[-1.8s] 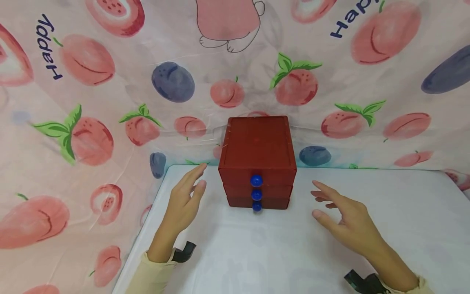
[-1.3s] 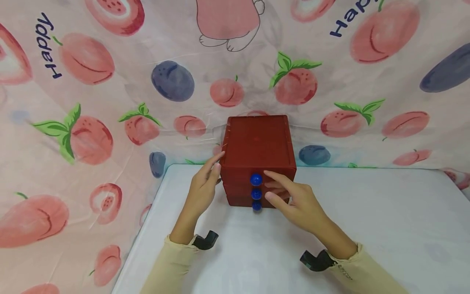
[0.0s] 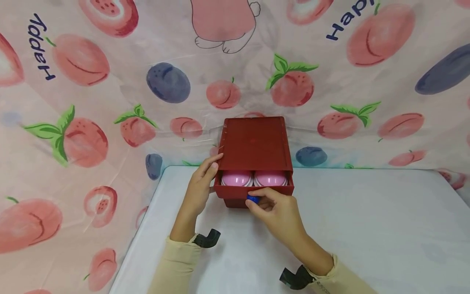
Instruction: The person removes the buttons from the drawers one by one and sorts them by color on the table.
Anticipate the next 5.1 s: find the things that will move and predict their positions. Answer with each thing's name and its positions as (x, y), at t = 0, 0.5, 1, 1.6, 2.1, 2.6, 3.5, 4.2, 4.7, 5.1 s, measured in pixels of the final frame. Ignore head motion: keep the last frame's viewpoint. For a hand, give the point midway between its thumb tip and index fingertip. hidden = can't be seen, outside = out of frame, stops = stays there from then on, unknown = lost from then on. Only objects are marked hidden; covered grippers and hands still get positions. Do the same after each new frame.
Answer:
red top drawer with blue knob: (254, 189) (254, 199) (253, 207) stops
pink dome button: (270, 180) (270, 180) (270, 180) (270, 180) (270, 180) (265, 202) (264, 199) (267, 194) (295, 177) (317, 173)
right hand: (248, 200) (248, 214) (248, 224) (264, 210) (271, 192) (269, 196) (271, 193) (272, 190) (298, 174) (317, 169)

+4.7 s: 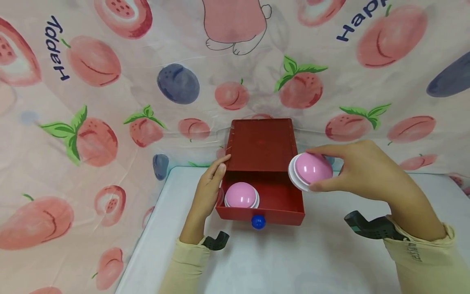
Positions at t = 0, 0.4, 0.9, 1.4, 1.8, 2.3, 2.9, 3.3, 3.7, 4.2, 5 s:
pink dome button: (311, 171) (330, 169) (329, 180) (323, 189) (319, 195) stops
right hand: (309, 172) (327, 168) (326, 177) (320, 187) (316, 193) (315, 196) (316, 194) (321, 181) (309, 173) (271, 181) (244, 192)

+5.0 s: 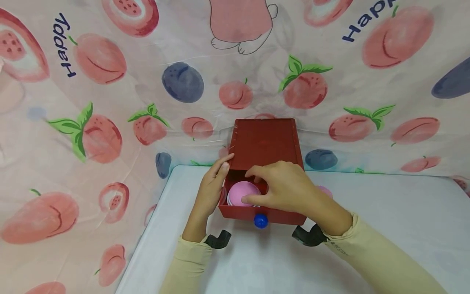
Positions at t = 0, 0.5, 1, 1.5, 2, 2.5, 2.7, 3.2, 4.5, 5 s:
pink dome button: (244, 194) (244, 195) (243, 195) (247, 193) (255, 189) (288, 174) (310, 166) (341, 170) (352, 196) (351, 199)
right hand: (247, 191) (241, 193) (241, 196) (246, 194) (253, 188) (287, 173) (307, 166) (338, 169) (349, 194) (348, 198)

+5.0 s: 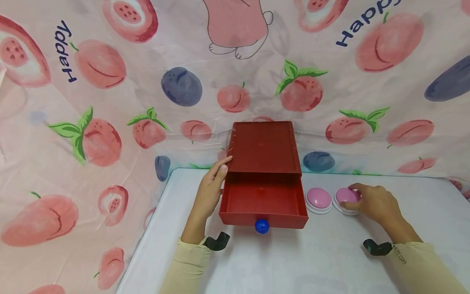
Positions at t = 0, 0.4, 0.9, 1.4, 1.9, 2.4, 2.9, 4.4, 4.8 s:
red top drawer with blue knob: (263, 207) (263, 207) (263, 207) (263, 207) (263, 207) (262, 203) (261, 192) (262, 189) (263, 182)
right hand: (346, 199) (346, 199) (350, 189) (325, 186) (300, 217) (299, 216) (295, 199) (259, 203) (260, 193)

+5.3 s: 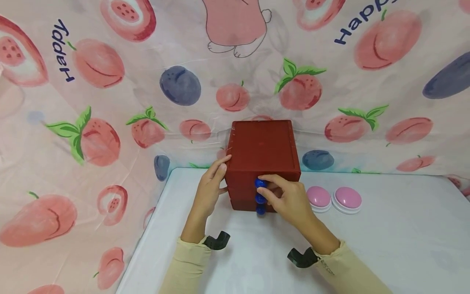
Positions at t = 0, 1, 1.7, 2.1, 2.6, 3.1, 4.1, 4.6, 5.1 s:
red middle drawer with blue knob: (257, 194) (261, 194) (262, 201) (262, 211) (263, 217) (263, 221) stops
blue dome button: hidden hidden (274, 205) (274, 205) (274, 205) (274, 205) (274, 205) (268, 218) (270, 217)
right hand: (260, 185) (257, 200) (257, 214) (257, 227) (259, 235) (259, 244) (276, 211) stops

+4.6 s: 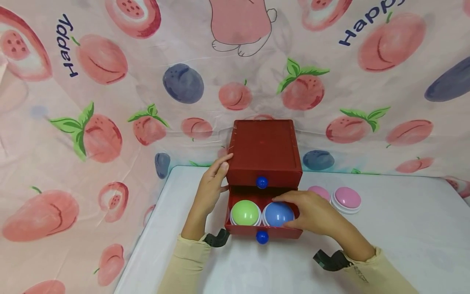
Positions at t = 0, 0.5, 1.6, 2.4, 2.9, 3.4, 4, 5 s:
blue dome button: (278, 215) (279, 214) (278, 212) (297, 204) (321, 207) (326, 220) (329, 225) (327, 225)
right hand: (278, 214) (277, 214) (278, 214) (294, 203) (317, 205) (321, 217) (324, 223) (322, 223)

